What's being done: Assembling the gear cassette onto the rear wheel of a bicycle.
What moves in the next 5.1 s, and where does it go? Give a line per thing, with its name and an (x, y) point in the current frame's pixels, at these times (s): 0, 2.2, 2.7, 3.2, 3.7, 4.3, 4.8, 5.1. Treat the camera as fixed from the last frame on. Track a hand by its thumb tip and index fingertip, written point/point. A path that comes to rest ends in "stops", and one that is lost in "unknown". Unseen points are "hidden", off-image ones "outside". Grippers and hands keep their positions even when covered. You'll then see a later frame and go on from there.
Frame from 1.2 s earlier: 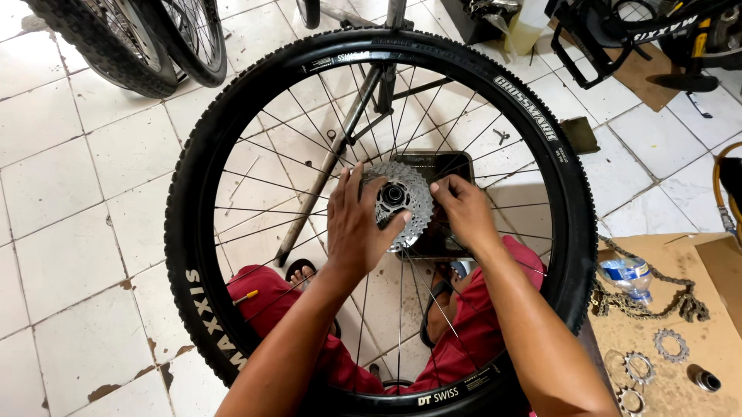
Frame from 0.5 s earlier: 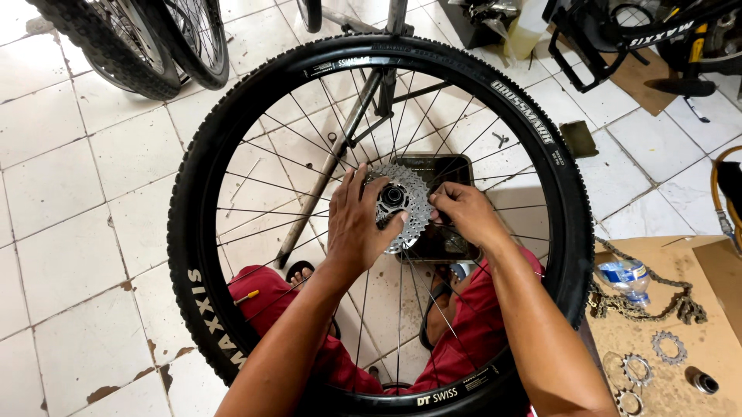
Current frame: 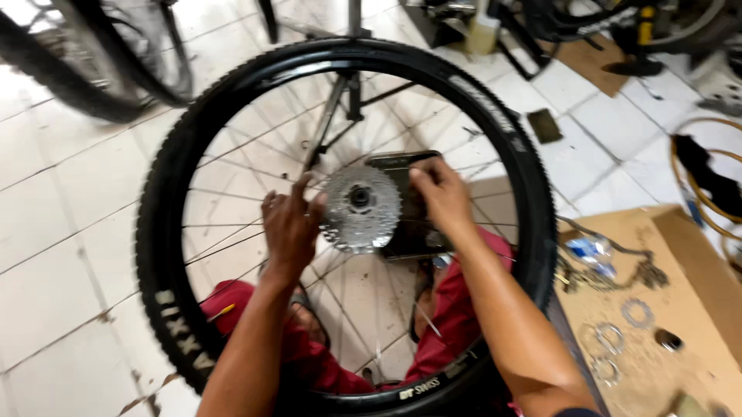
pink cloth rag: hidden outside outside outside (509, 388) (422, 265) (417, 252) (432, 256)
thin black spacer ring: hidden hidden (596, 348) (468, 303) (424, 253) (427, 258) (429, 263) (430, 265)
bicycle wheel with black tire: (354, 213) (340, 197) (350, 214) stops
left hand: (320, 198)/(310, 176) (316, 193)/(316, 185) (359, 239)/(368, 224) (465, 310)/(463, 306) (420, 255)/(423, 257) (432, 277)/(436, 260) (422, 279)/(422, 265) (422, 280)/(425, 271)
right hand: (415, 171)/(414, 167) outside (593, 333)/(592, 337) (474, 296)/(474, 298) outside/(490, 416) (422, 291)/(428, 240) (428, 249)/(411, 240) (436, 243)/(425, 229)

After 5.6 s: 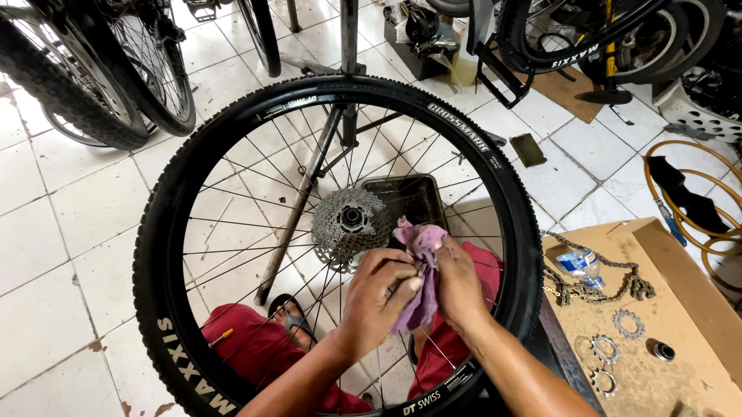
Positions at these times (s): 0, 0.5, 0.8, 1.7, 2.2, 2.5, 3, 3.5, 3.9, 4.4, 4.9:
pink cloth rag: (421, 269) (415, 282) (417, 278) (413, 272) (414, 286) (434, 269) (417, 264) (410, 279) (403, 293) (429, 262) (404, 275)
thin black spacer ring: (419, 270) (408, 267) (403, 266) (398, 266) (395, 266) (413, 271) (404, 267) (394, 262) (387, 259) hidden hidden
left hand: (417, 282)/(416, 273) (416, 280)/(412, 276) (401, 270)/(402, 267) (401, 272)/(394, 267) (409, 278)/(404, 279) (413, 283)/(405, 287) (408, 282)/(402, 275) (397, 276)/(394, 266) (398, 266)/(395, 267) (412, 265)/(412, 275) (399, 256)/(403, 262)
right hand: (433, 241)/(417, 234) (419, 268)/(422, 274) (427, 261)/(419, 264) (416, 266)/(408, 264) (419, 274)/(411, 263) (460, 248)/(439, 260) (424, 248)/(408, 239) (413, 267)/(411, 259) (404, 293)/(403, 278) (461, 230)/(443, 237) (399, 281)/(403, 240)

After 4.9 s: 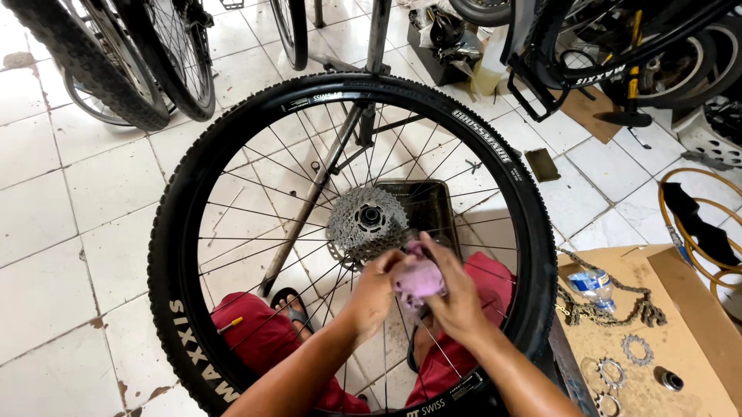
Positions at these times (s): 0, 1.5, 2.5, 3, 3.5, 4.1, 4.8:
pink cloth rag: (419, 279) (469, 263) (444, 279) (463, 251) (483, 253) stops
thin black spacer ring: hidden (378, 229) (421, 256) (364, 218) (393, 221) (376, 226) (373, 218)
left hand: (415, 259)/(417, 266) (363, 218)/(372, 219) (420, 272)/(419, 238) (369, 222)/(356, 188) (396, 238)/(393, 205) (362, 226)/(365, 223) (369, 223)/(369, 217)
right hand: (411, 284)/(420, 244) (479, 263)/(474, 244) (453, 262)/(446, 250) (463, 260)/(464, 239) (391, 214)/(391, 211) (385, 218)/(380, 215) (384, 223)/(379, 213)

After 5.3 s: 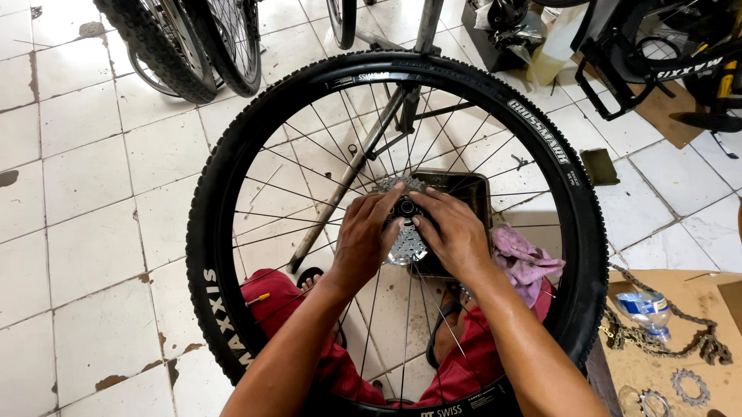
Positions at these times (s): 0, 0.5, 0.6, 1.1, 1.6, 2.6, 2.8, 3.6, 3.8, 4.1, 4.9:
pink cloth rag: (525, 259) (525, 259) (525, 259) (525, 259) (525, 259) (525, 259) (525, 259) (525, 259) (525, 259) (525, 259) (465, 243)
small silver sprocket: (690, 386) (690, 386) (690, 386) (690, 386) (690, 386) (690, 386) (690, 386) (720, 382) (667, 324) (475, 271) (462, 280)
left hand: (403, 218)/(403, 185) (402, 219)/(399, 184) (402, 219)/(400, 185) (403, 221)/(402, 187) (399, 222)/(399, 199) unknown
right hand: (417, 216)/(414, 196) (413, 218)/(414, 197) (411, 218)/(414, 192) (412, 219)/(416, 198) (415, 219)/(415, 202) outside (717, 410)/(722, 406) (716, 371)/(725, 390) (689, 325)/(684, 329) (496, 263)/(491, 263) (487, 247)/(481, 244)

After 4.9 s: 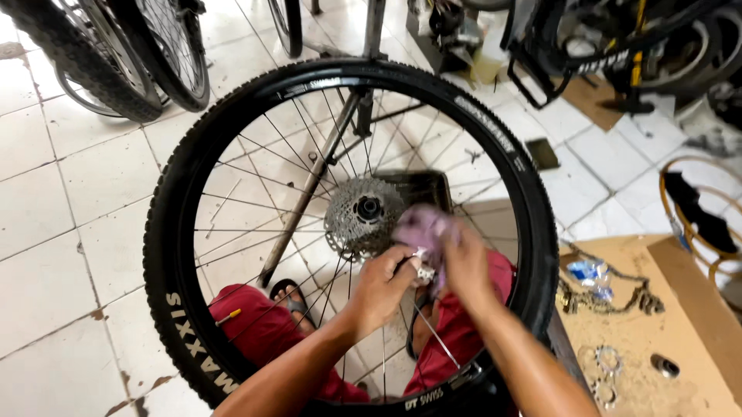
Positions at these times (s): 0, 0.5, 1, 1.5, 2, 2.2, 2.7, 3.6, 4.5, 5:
pink cloth rag: (423, 235) (469, 238) (517, 226) (494, 244) (486, 249) (482, 255) (414, 260) (513, 222) (491, 251) (491, 251)
small silver sprocket: (422, 269) (422, 256) (361, 210) (341, 198) (369, 212) (372, 219) (405, 242) (383, 217) (389, 215) (377, 212)
left hand: (421, 264)/(424, 265) (409, 258)/(409, 255) (349, 219)/(352, 220) (327, 204)/(332, 201) (351, 214)/(357, 205) (356, 218)/(361, 211) (399, 253)/(405, 242) (364, 222)/(366, 223) (382, 232)/(376, 229) (371, 231)/(366, 229)
right hand: (442, 236)/(437, 234) (477, 239)/(476, 236) (516, 235)/(530, 226) (490, 265)/(503, 251) (478, 245)/(491, 221) (482, 263)/(485, 238) (406, 250)/(407, 242) (512, 245)/(519, 229) (413, 223)/(412, 204) (389, 236)/(398, 207)

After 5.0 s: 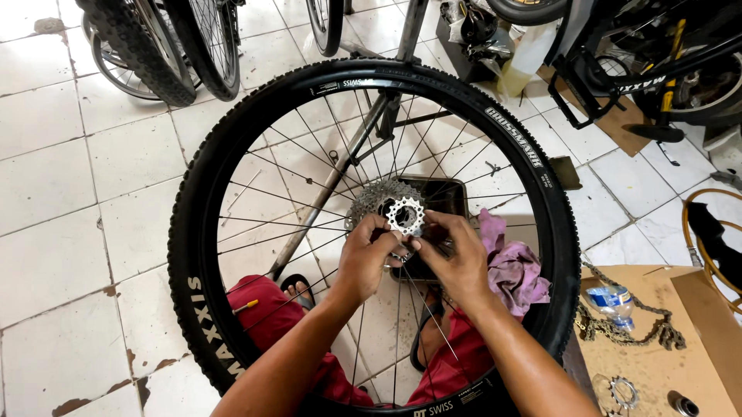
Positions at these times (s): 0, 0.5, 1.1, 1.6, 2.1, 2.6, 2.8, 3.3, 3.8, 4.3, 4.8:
small silver sprocket: (623, 392) (623, 392) (623, 392) (623, 392) (623, 392) (623, 392) (623, 392) (623, 392) (623, 392) (627, 396) (651, 390)
bicycle wheel with black tire: (383, 224) (383, 224) (383, 224) (383, 224) (383, 224) (383, 224) (385, 227) (381, 215) (377, 209) (376, 212) (382, 219)
left hand: (398, 234)/(392, 232) (389, 230)/(387, 223) (380, 230)/(374, 211) (384, 230)/(375, 213) (381, 227)/(372, 207) (403, 227)/(388, 195) (459, 291)/(464, 262) (481, 374)/(494, 342) (481, 369)/(493, 341) stops
right hand: (415, 241)/(429, 214) (414, 241)/(425, 220) (407, 229)/(413, 207) (408, 227)/(410, 203) (407, 225)/(409, 200) (454, 234)/(454, 216) (554, 270)/(557, 255) outside outside (636, 398)/(646, 402) (644, 397)/(653, 399)

